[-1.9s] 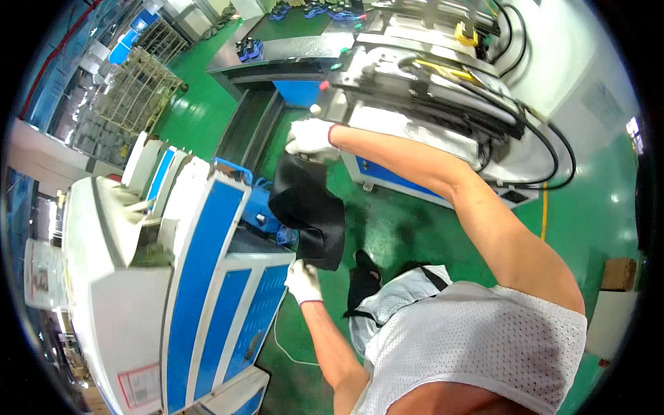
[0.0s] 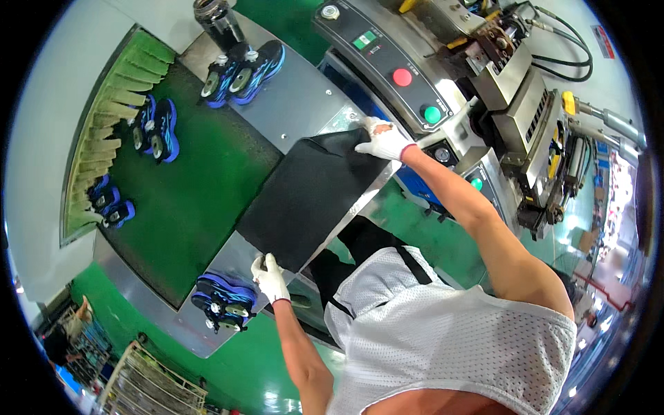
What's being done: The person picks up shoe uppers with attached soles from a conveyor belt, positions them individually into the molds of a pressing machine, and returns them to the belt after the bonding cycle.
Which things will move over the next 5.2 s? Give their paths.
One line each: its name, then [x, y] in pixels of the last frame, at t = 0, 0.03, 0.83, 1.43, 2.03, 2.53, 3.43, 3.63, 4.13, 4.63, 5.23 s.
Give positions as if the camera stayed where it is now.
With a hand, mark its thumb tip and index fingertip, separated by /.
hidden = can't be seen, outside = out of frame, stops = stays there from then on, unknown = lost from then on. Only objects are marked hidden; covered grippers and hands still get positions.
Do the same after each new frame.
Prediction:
black rectangular mat: [306, 197] [306, 196] [320, 181] [322, 178] [317, 181] [320, 178] [334, 176] [339, 173] [342, 167] [336, 167] [336, 171]
left hand: [270, 255]/[260, 257] [272, 255]/[260, 257] [276, 250]/[256, 240] [276, 250]/[256, 238] [283, 253]/[270, 242] [290, 262]/[279, 247] [340, 112]/[346, 98] [326, 103]/[330, 96] [332, 105]/[337, 99] [319, 97]/[330, 94] [316, 251]/[319, 232]
right hand: [358, 145]/[359, 120] [357, 147]/[357, 118] [365, 127]/[374, 124] [368, 123]/[372, 118] [374, 175]/[373, 152] [384, 182]/[383, 158] [388, 159]/[392, 155] [387, 155]/[388, 158] [389, 155]/[389, 157] [397, 156]/[396, 159] [385, 198]/[392, 188]

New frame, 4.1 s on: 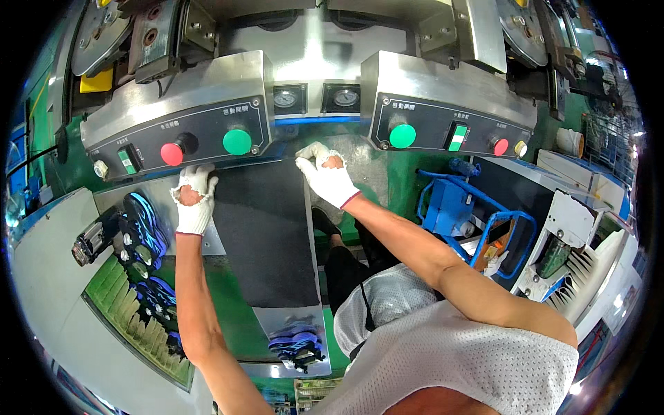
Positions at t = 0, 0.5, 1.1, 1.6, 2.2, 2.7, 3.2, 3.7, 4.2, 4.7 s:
black and blue sneaker: [200, 357] [200, 357] [200, 357] [200, 357] hidden hidden [309, 209] [471, 201] [451, 240] [406, 229]
left hand: [210, 179]/[208, 169] [202, 174]/[206, 159] [325, 284]/[311, 273] [245, 322]/[232, 315] [223, 302]/[211, 295] [230, 325]/[221, 319] [405, 307]/[398, 302] [381, 240]/[362, 220] [277, 274]/[264, 255] [243, 275]/[261, 271]
right hand: [298, 161]/[304, 158] [307, 152]/[313, 151] [335, 204]/[336, 182] [412, 224]/[422, 224] [446, 272]/[447, 271] [366, 268]/[376, 248] [365, 294]/[375, 250] [487, 259]/[483, 238] [464, 303]/[442, 270] [419, 311]/[416, 283]

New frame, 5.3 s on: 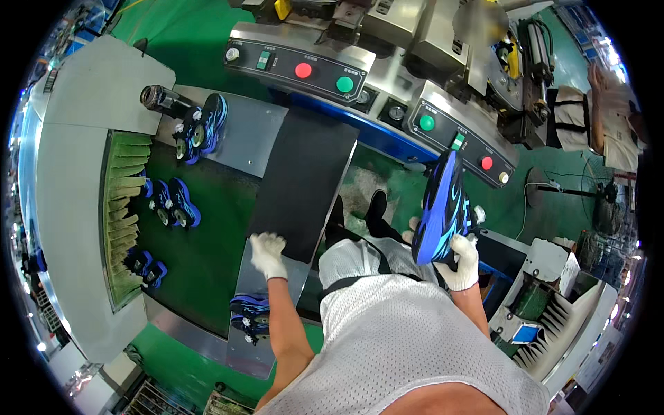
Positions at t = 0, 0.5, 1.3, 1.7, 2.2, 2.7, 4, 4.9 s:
black and blue sneaker: [444, 210] [422, 198] [520, 184] [535, 190] [537, 166] [534, 167] [520, 77] [533, 67]
black and blue sneaker: [504, 55] [504, 55] [504, 55] [504, 55] [504, 55] [504, 55] [415, 178] [356, 209]
left hand: [256, 233]/[265, 228] [242, 262]/[251, 265] [498, 52]/[490, 32] [497, 46]/[496, 26] [333, 226]/[318, 222] [491, 87]/[484, 73] [410, 171]/[409, 144] [351, 214]/[335, 193]
right hand: [453, 239]/[433, 210] [433, 229]/[429, 209] [533, 203]/[528, 178] [547, 206]/[536, 184] [542, 197]/[523, 164] [523, 191]/[524, 173] [518, 69]/[519, 68] [457, 128]/[468, 100]

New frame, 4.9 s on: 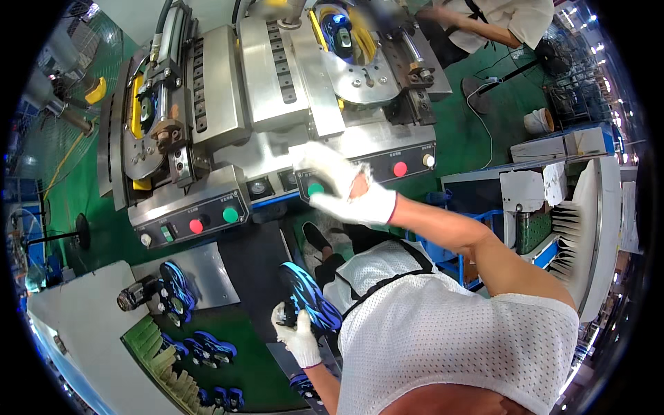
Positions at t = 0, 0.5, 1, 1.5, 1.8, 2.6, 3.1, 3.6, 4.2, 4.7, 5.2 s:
black and blue sneaker: [308, 298] [313, 311] [488, 261] [550, 277] hidden hidden hidden hidden hidden hidden hidden
black and blue sneaker: [215, 348] [215, 348] [215, 348] [215, 348] [215, 348] [215, 348] [221, 353] [214, 371] [312, 183] [135, 162] [162, 94]
black and blue sneaker: [147, 109] [147, 109] [147, 109] [147, 109] [147, 109] [147, 109] [147, 109] [147, 109] [135, 130] [104, 203] [267, 324]
left hand: [303, 313]/[283, 305] [295, 314]/[279, 311] [444, 262]/[436, 233] [492, 303]/[509, 288] [454, 283]/[455, 265] [238, 365]/[229, 369] [217, 354]/[210, 356] [191, 396]/[165, 343] [140, 125]/[123, 123] [109, 222]/[95, 216] [274, 333]/[264, 339]
right hand: [319, 190]/[309, 151] [330, 257]/[321, 219] [420, 287]/[453, 259] [540, 271]/[542, 282] [551, 250]/[552, 256] [351, 271]/[347, 250] [295, 303]/[292, 279] [248, 359]/[240, 353] [317, 225]/[303, 203] [158, 167]/[162, 165] [156, 99]/[161, 88]

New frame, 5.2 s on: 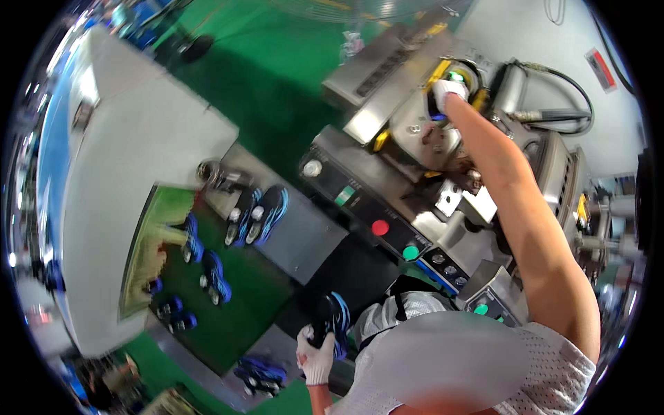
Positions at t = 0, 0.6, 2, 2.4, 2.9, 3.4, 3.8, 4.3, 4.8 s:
black and blue sneaker: [331, 324] [292, 343] [276, 259] [276, 259] [276, 239] [275, 225] [268, 237] stops
black and blue sneaker: [184, 323] [184, 323] [227, 339] [365, 333] [459, 343] [457, 348] [485, 346] [530, 353] [530, 356]
left hand: [331, 336]/[310, 328] [301, 350]/[282, 349] [216, 338]/[213, 337] [347, 330]/[346, 310] [276, 260]/[253, 247] [274, 238]/[253, 225] [318, 272]/[301, 251] [454, 303]/[464, 276] [534, 253]/[529, 224]
right hand: [434, 90]/[440, 86] [404, 193]/[434, 151] [343, 348]/[360, 322] [356, 341]/[368, 320] [457, 359]/[463, 339] [451, 366]/[455, 341] [483, 367]/[480, 333] [516, 363]/[517, 332] [502, 360]/[505, 343]

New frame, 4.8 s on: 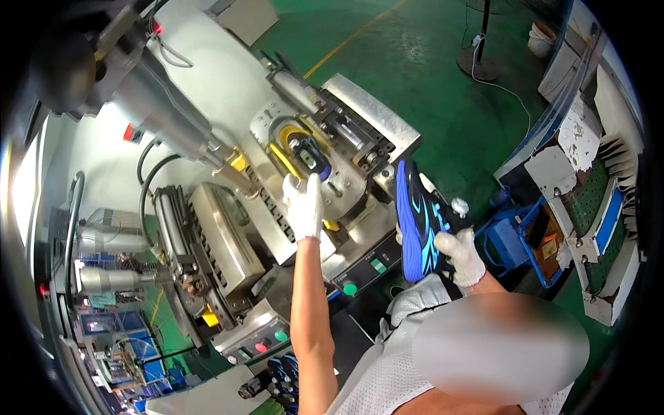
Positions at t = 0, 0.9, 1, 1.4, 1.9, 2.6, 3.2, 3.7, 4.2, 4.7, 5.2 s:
black and blue sneaker: [308, 156] [338, 314] [362, 342] [347, 377] [300, 364] stops
black and blue sneaker: [422, 221] [302, 150] [301, 142] [302, 122] hidden hidden [263, 152] stops
black and blue sneaker: [330, 409] [330, 409] [330, 409] [330, 409] [330, 409] [339, 407] [294, 339] [272, 310] [272, 320] [274, 318] [275, 308]
left hand: [315, 175]/[291, 175] [346, 333]/[324, 314] [372, 357]/[351, 346] [359, 375]/[344, 380] [316, 357]/[301, 358] [342, 412]/[331, 412] [317, 362]/[309, 356] [332, 325]/[325, 317] [328, 326]/[319, 320] [308, 341]/[298, 336] [207, 317]/[197, 310]
right hand: [435, 242]/[425, 220] [290, 148]/[298, 138] [296, 148]/[303, 142] [300, 147]/[302, 122] [366, 274]/[334, 253] [350, 371]/[349, 349] [320, 335]/[309, 327] [303, 309]/[280, 300] [293, 319]/[279, 305] [289, 315]/[282, 307] [297, 313]/[291, 300]

